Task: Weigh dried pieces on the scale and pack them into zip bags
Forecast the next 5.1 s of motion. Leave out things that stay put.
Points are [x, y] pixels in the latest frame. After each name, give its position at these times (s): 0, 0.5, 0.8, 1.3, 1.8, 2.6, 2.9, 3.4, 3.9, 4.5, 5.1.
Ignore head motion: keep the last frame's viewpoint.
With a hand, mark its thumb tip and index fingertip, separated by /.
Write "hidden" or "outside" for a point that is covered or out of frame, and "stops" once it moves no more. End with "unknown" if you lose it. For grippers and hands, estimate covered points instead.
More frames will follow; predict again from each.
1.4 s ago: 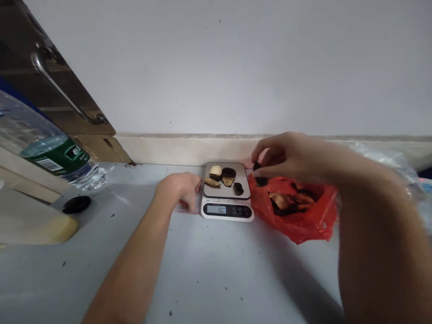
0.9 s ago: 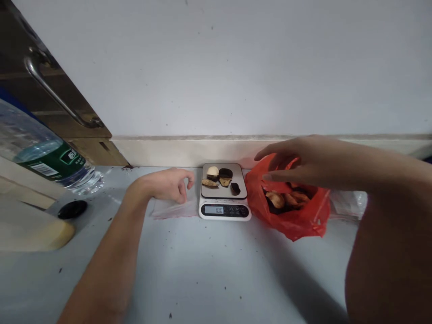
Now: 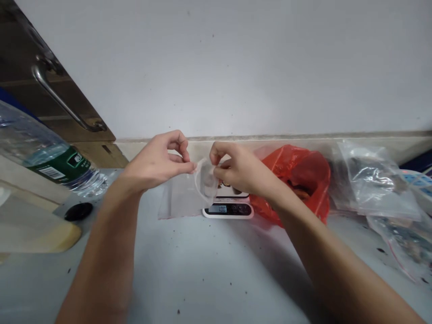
clear zip bag: [192, 187] [209, 167] [202, 160] [193, 166] [198, 176] [199, 166] [187, 168] [195, 176] [194, 177] [199, 172] [221, 169]
bunch of tan and dark dried pieces: [226, 184] [226, 184] [226, 184] [218, 178] [225, 177] [228, 185] [221, 182] [233, 188] [231, 181] [199, 188] [225, 189]
left hand: [197, 167]/[183, 156] [225, 193]/[216, 133] [214, 178]/[201, 143] [203, 177]/[195, 156] [204, 191]/[197, 166] [215, 185]/[205, 160] [196, 184]/[189, 162] [203, 196]/[200, 172] [197, 194]/[196, 174] [207, 172]/[210, 153] [206, 146]/[206, 153]
right hand: [219, 174]/[214, 169] [200, 166]/[213, 165] [206, 150]/[216, 153] [214, 185]/[210, 185] [227, 177]/[222, 187] [205, 154]/[210, 155] [219, 180]/[208, 176] [220, 171]/[216, 168] [235, 183]/[233, 190] [220, 166]/[223, 169] [224, 145]/[250, 151]

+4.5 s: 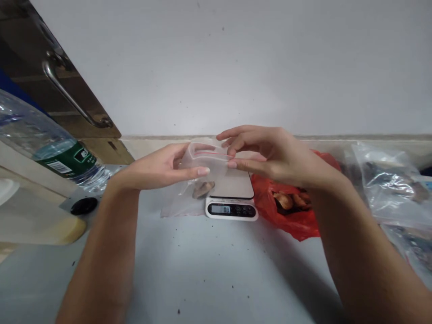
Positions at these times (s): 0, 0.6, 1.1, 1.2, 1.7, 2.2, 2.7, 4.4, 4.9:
clear zip bag: [205, 171] [227, 169] [225, 180] [224, 180] [222, 179] [223, 173] [228, 170] [413, 175] [413, 175]
bunch of tan and dark dried pieces: [203, 188] [231, 190] [227, 192] [226, 193] [224, 194] [219, 191] [212, 181] [417, 159] [417, 159]
left hand: [212, 171]/[216, 152] [212, 145]/[212, 152] [224, 154]/[227, 165] [223, 154]/[228, 162] [222, 151]/[221, 162] [203, 150]/[197, 157] [237, 143]/[234, 152] [264, 202]/[270, 215] [259, 199]/[265, 212]
right hand: [227, 165]/[229, 169] [231, 144]/[258, 151] [228, 156]/[232, 165] [228, 158]/[233, 167] [228, 156]/[236, 165] [249, 150]/[253, 157] [239, 180]/[232, 167] unknown

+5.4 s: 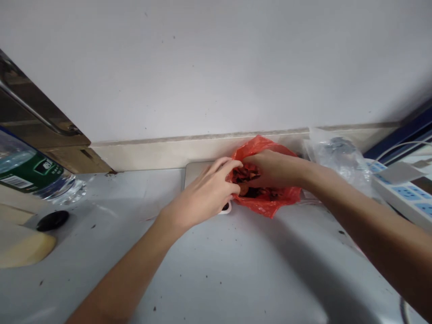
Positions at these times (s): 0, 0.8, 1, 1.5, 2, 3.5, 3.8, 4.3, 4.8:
clear zip bag: [161, 198] [161, 198] [161, 198] [161, 198] [161, 198] [161, 198] [161, 198] [160, 194] [155, 172]
bunch of dark brown dried pieces: hidden [250, 177] [252, 176] [259, 156] [199, 174] [200, 178] stops
left hand: [228, 192]/[233, 203] [226, 193]/[231, 205] [226, 194]/[231, 206] [197, 175]/[199, 171] [164, 222]/[169, 204] [152, 208]/[163, 209] [150, 207]/[163, 207] [150, 199]/[164, 199] [166, 156]/[161, 152]
right hand: [250, 187]/[250, 185] [251, 184]/[252, 191] [254, 182]/[253, 191] [254, 162]/[250, 164] [203, 179]/[198, 178] unknown

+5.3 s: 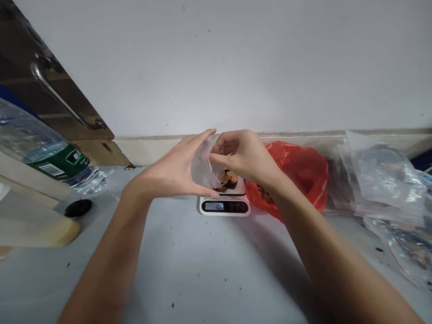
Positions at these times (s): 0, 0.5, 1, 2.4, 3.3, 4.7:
clear zip bag: [205, 165] [196, 176] [200, 180] [192, 173] [198, 171] [224, 174]
bunch of dark brown dried pieces: [229, 180] [219, 172] [219, 174] [215, 172] hidden [230, 187]
left hand: [222, 195]/[216, 133] [203, 196]/[201, 160] [208, 200]/[207, 164] [207, 182]/[201, 154] [209, 183]/[210, 150] [219, 148]/[215, 158]
right hand: [205, 160]/[216, 163] [214, 185]/[216, 172] [228, 185]/[222, 185] [224, 157]/[215, 151] [222, 156]/[204, 153] [217, 154]/[227, 161]

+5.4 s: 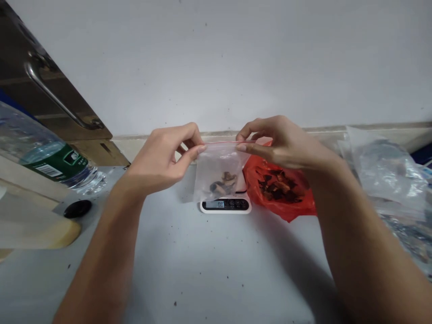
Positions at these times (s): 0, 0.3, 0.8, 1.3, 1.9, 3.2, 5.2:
clear zip bag: [219, 171] [219, 171] [208, 168] [315, 129] [403, 161] [378, 168] [378, 168]
bunch of dark brown dried pieces: [223, 184] [222, 183] [206, 182] [276, 152] [394, 155] [375, 154] [375, 154]
left hand: [203, 150]/[197, 158] [199, 149]/[194, 156] [204, 138]/[207, 149] [269, 160]/[278, 166] [307, 189]/[306, 201] [220, 188]/[221, 181] [282, 191]/[283, 197]
right hand: [235, 148]/[240, 154] [245, 149]/[251, 153] [244, 165]/[237, 151] [297, 134]/[295, 138] [387, 178]/[389, 144] [264, 156]/[255, 158] outside

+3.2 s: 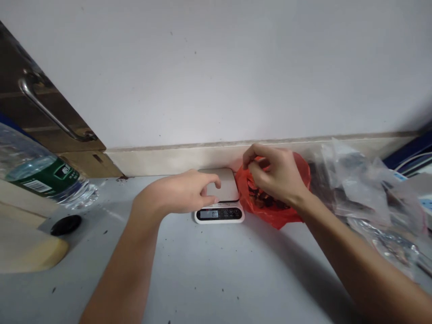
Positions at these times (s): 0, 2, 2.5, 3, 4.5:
clear zip bag: [356, 176] [356, 176] [356, 176] outside [228, 186]
bunch of dark brown dried pieces: [352, 162] [352, 162] [352, 162] outside [218, 193]
left hand: [214, 199]/[215, 191] [272, 200]/[273, 206] [310, 204]/[305, 214] [304, 180]/[303, 178] [246, 187]/[236, 191]
right hand: [253, 167]/[245, 170] outside [375, 178]/[394, 169] [427, 135]/outside [242, 176]/[248, 174]

